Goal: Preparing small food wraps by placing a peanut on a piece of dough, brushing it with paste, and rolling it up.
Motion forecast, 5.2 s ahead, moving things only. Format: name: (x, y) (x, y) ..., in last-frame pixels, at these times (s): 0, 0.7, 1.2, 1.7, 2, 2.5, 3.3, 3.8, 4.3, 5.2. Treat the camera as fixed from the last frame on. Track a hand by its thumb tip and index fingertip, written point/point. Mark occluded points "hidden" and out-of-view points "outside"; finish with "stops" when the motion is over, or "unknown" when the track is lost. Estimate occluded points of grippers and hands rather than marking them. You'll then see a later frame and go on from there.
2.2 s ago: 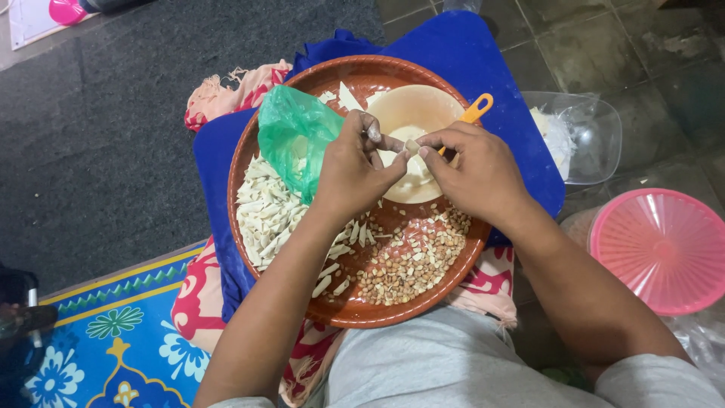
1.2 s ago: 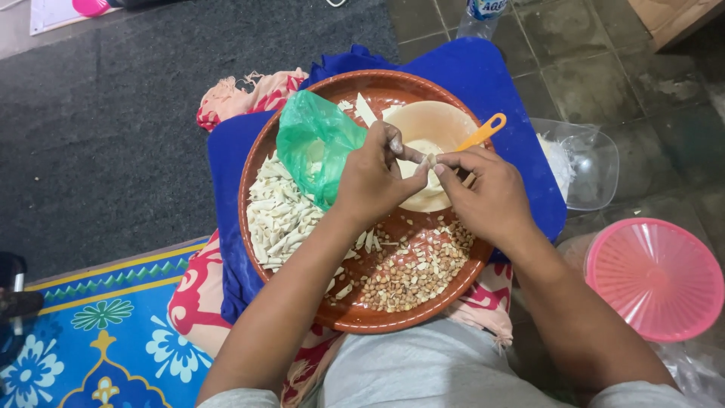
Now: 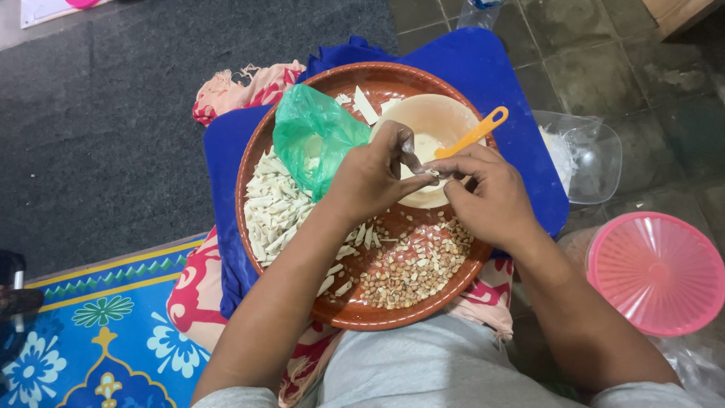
small pale dough wrap: (433, 172) (434, 170) (425, 175) (404, 161) (379, 147) (424, 154) (390, 179) (407, 184) (416, 182) (428, 207)
left hand: (429, 172)/(401, 147) (427, 165)/(428, 157) (424, 171)/(414, 171) (413, 170)/(370, 134) (386, 154)/(362, 123) (426, 155)/(394, 127) (391, 188)/(369, 130) (405, 191)/(380, 124) (411, 186)/(388, 135) (427, 213)/(403, 144)
right hand: (452, 186)/(434, 171) (464, 193)/(436, 153) (487, 194)/(468, 154) (548, 184)/(555, 166) (542, 190)/(550, 171) (542, 194)/(550, 180) (531, 202)/(531, 195) (510, 204)/(499, 205) (447, 217)/(424, 196) (454, 218)/(425, 198)

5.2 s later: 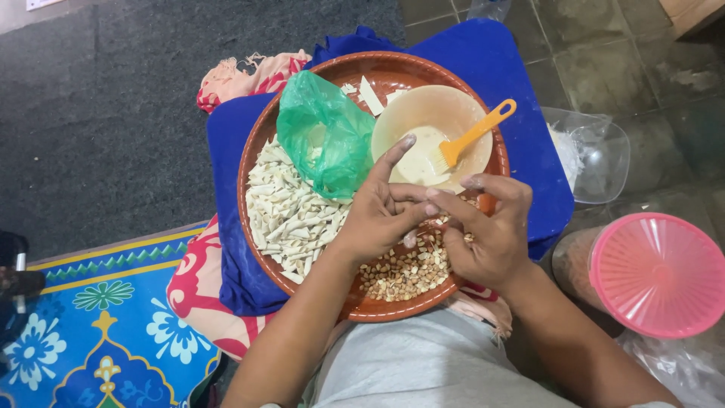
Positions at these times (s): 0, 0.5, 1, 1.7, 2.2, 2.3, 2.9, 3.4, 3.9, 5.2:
left hand: (431, 209)/(408, 139) (379, 224)/(352, 159) (288, 249)/(243, 206) (269, 251)/(245, 221) (271, 245)/(234, 223) (277, 243)/(236, 223) (309, 253)/(276, 235) (284, 254)/(250, 247) (318, 270)/(301, 254) (310, 212)/(310, 181)
right hand: (458, 216)/(431, 195) (475, 213)/(461, 189) (461, 231)/(447, 211) (450, 237)/(429, 218) (444, 245)/(426, 228) (439, 251)/(421, 235) (390, 282)/(381, 258) (344, 310)/(329, 303) (383, 284)/(375, 273) (430, 254)/(422, 234)

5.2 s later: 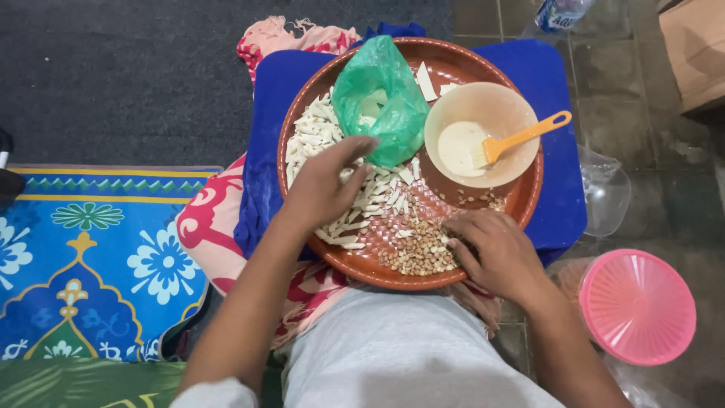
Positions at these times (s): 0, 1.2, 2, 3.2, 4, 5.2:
small pale dough wrap: hidden hidden hidden (422, 129) (448, 124) (447, 132)
orange pastry brush: (521, 136) (521, 136) (521, 136) (516, 148) (543, 151) (550, 156)
left hand: (365, 171)/(375, 142) (378, 117)/(376, 121) (378, 122)/(381, 129) (421, 128)/(430, 107) (445, 129)/(443, 124) (451, 143)/(453, 128)
right hand: (452, 244)/(449, 225) (451, 247)/(448, 234) (450, 245)/(448, 233) (524, 145)/(544, 124) (563, 159)/(571, 153) (578, 159)/(572, 155)

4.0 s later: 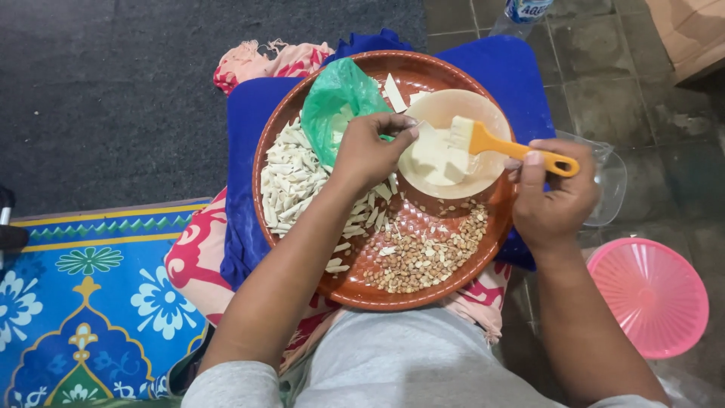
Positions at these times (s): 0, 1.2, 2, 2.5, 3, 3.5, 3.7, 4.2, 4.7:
small pale dough wrap: (415, 128) (415, 137) (420, 131) (428, 136) (430, 138) (428, 142) (427, 143) (418, 136) (425, 146)
orange pastry brush: (510, 148) (522, 152) (503, 153) (504, 160) (498, 162) (495, 168) (497, 165) (494, 156) (519, 138)
left hand: (412, 135)/(411, 129) (420, 148)/(421, 131) (415, 146)/(418, 126) (416, 147)/(418, 129) (421, 147)/(422, 128) (420, 148)/(420, 126) (418, 143)/(414, 118) (411, 140)/(416, 125) (416, 147)/(424, 139)
right hand: (533, 153)/(541, 147) (550, 151)/(545, 147) (522, 153)/(519, 148) (516, 163)/(515, 158) (510, 168)/(506, 164) (507, 169)/(501, 170) (511, 166)/(505, 163) (506, 155)/(505, 151) (442, 235)/(437, 224)

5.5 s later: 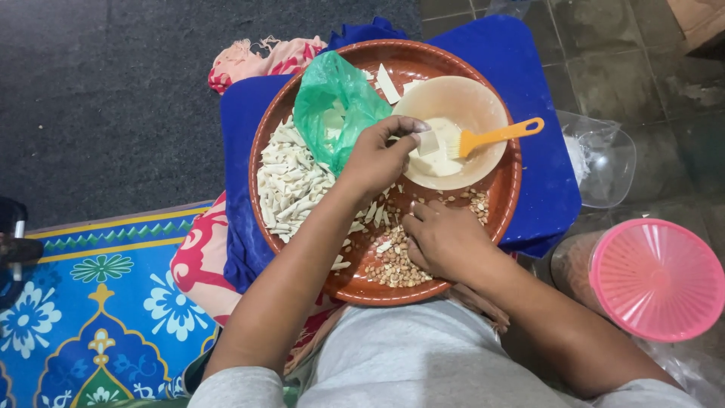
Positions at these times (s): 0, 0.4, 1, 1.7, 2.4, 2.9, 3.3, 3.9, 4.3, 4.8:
small pale dough wrap: (427, 142) (422, 140) (413, 138) (395, 126) (411, 137) (419, 143) (418, 147) (424, 143) stops
peanut: hidden (429, 218) hidden hidden (423, 150) (418, 149) hidden hidden hidden hidden
left hand: (414, 141)/(423, 132) (411, 136)/(416, 126) (405, 138)/(408, 125) (380, 134)/(383, 118) (400, 143)/(398, 140) (411, 150)/(409, 146) (410, 152)/(412, 145) (415, 157)/(412, 153) (418, 153)/(415, 152) (414, 154)/(408, 157)
right hand: (411, 242)/(414, 227) (433, 225)/(434, 213) (639, 299)/(654, 305) (610, 362)/outside (428, 151)/(432, 145) (427, 144)/(430, 143) (427, 145)/(429, 142) (440, 145)/(429, 141) (436, 149)/(429, 146) (442, 147)/(434, 137)

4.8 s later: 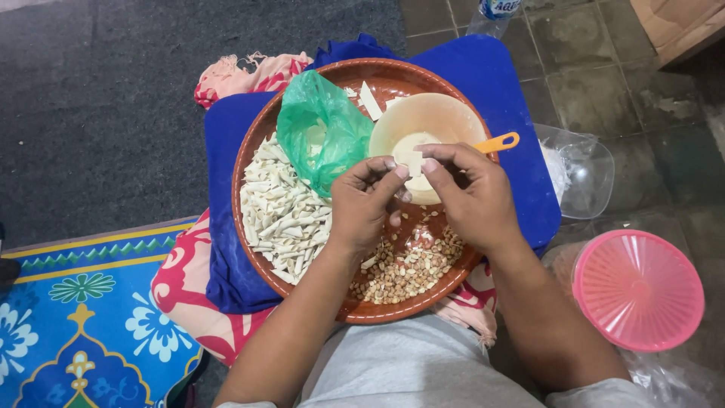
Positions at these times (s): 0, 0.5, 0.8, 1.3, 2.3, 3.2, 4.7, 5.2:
left hand: (400, 169)/(394, 171) (406, 168)/(397, 172) (403, 168)/(395, 167) (414, 171)/(404, 168) (411, 167)/(407, 163) (412, 171)/(409, 174) (427, 169)/(412, 166) (426, 179)/(422, 164)
right hand: (426, 163)/(419, 153) (422, 164)/(415, 159) (422, 169)/(414, 162) (431, 177)/(419, 164) (439, 179)/(420, 155) (444, 185)/(422, 157) (461, 193)/(444, 160) (466, 191)/(451, 167)

